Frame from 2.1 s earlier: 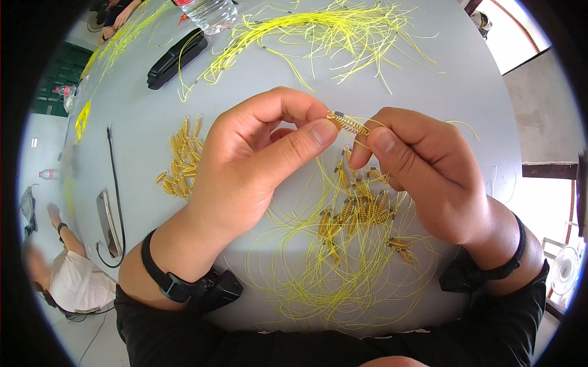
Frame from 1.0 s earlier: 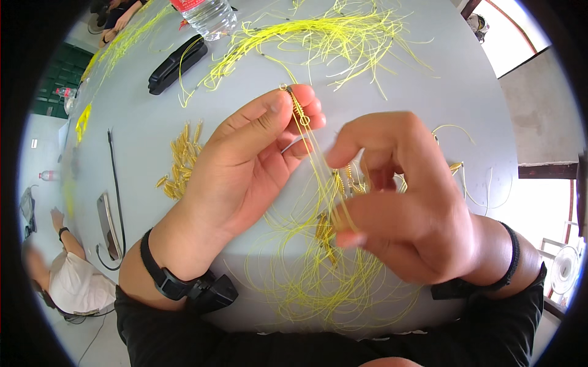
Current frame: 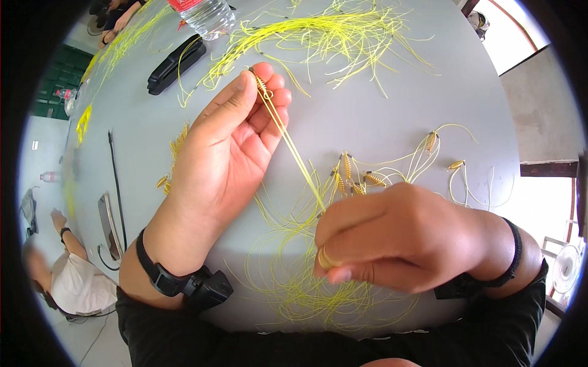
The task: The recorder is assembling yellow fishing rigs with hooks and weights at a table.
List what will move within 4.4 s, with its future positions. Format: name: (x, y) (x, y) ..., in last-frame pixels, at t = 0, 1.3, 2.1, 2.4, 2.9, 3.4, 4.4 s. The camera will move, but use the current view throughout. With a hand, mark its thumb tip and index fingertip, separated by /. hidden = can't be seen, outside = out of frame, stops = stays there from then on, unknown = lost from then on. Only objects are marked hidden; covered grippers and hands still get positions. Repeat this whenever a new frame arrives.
gold spring rig with yellow line: (263, 89) (350, 192) (380, 217) (380, 148) hidden hidden hidden
left hand: (238, 76)/(267, 70) (336, 189)/(337, 167) (327, 179)/(322, 178) (321, 172)/(325, 157) (322, 167)/(329, 149) unknown
right hand: (343, 277)/(341, 267) (351, 225)/(317, 221) (369, 296)/(367, 288) (375, 147)/(381, 140) (385, 141)/(384, 100) (382, 151)/(378, 116) (365, 169)/(350, 125)

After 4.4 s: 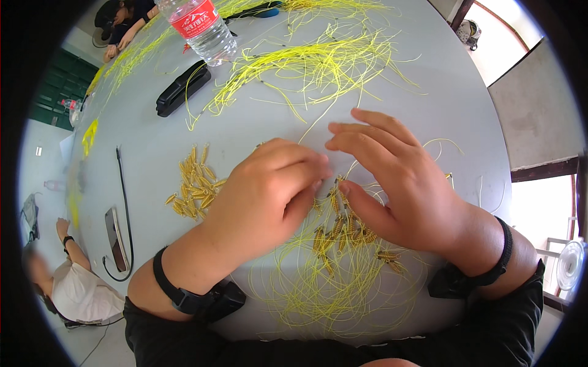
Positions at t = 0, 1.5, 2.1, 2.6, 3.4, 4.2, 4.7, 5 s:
single yellow line strand with dark bead: (283, 95) (283, 95) (283, 95) (285, 100) (295, 128) (303, 168) stops
left hand: (307, 182)/(323, 169) (312, 194)/(328, 165) (309, 188)/(325, 150) (307, 175)/(327, 140) (304, 176)/(326, 164) (282, 163)/(291, 153) (285, 163)/(287, 155) (287, 167)/(293, 159)
right hand: (352, 187)/(337, 150) (350, 176)/(353, 114) unknown

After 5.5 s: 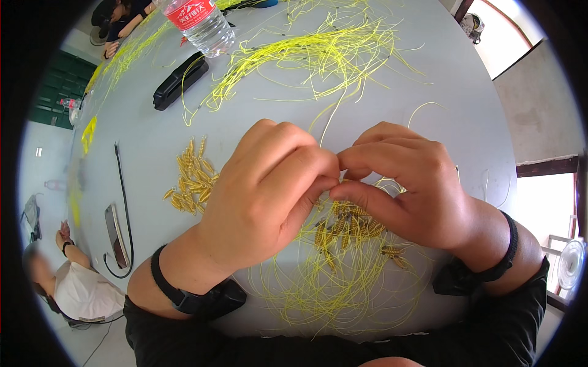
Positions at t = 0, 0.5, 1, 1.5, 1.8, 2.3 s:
single yellow line strand with dark bead: (338, 178) (338, 168) (340, 163) (321, 132) hidden hidden
left hand: (318, 177)/(325, 172) (319, 172)/(319, 162) (318, 167)/(320, 151) (312, 128)/(306, 106) (279, 61)/(258, 25) (234, 124)/(219, 107)
right hand: (347, 190)/(349, 174) (360, 169)/(350, 166) (373, 160)/(361, 157) (367, 148)/(362, 130) (282, 300)/(272, 285) (238, 341)/(242, 319)

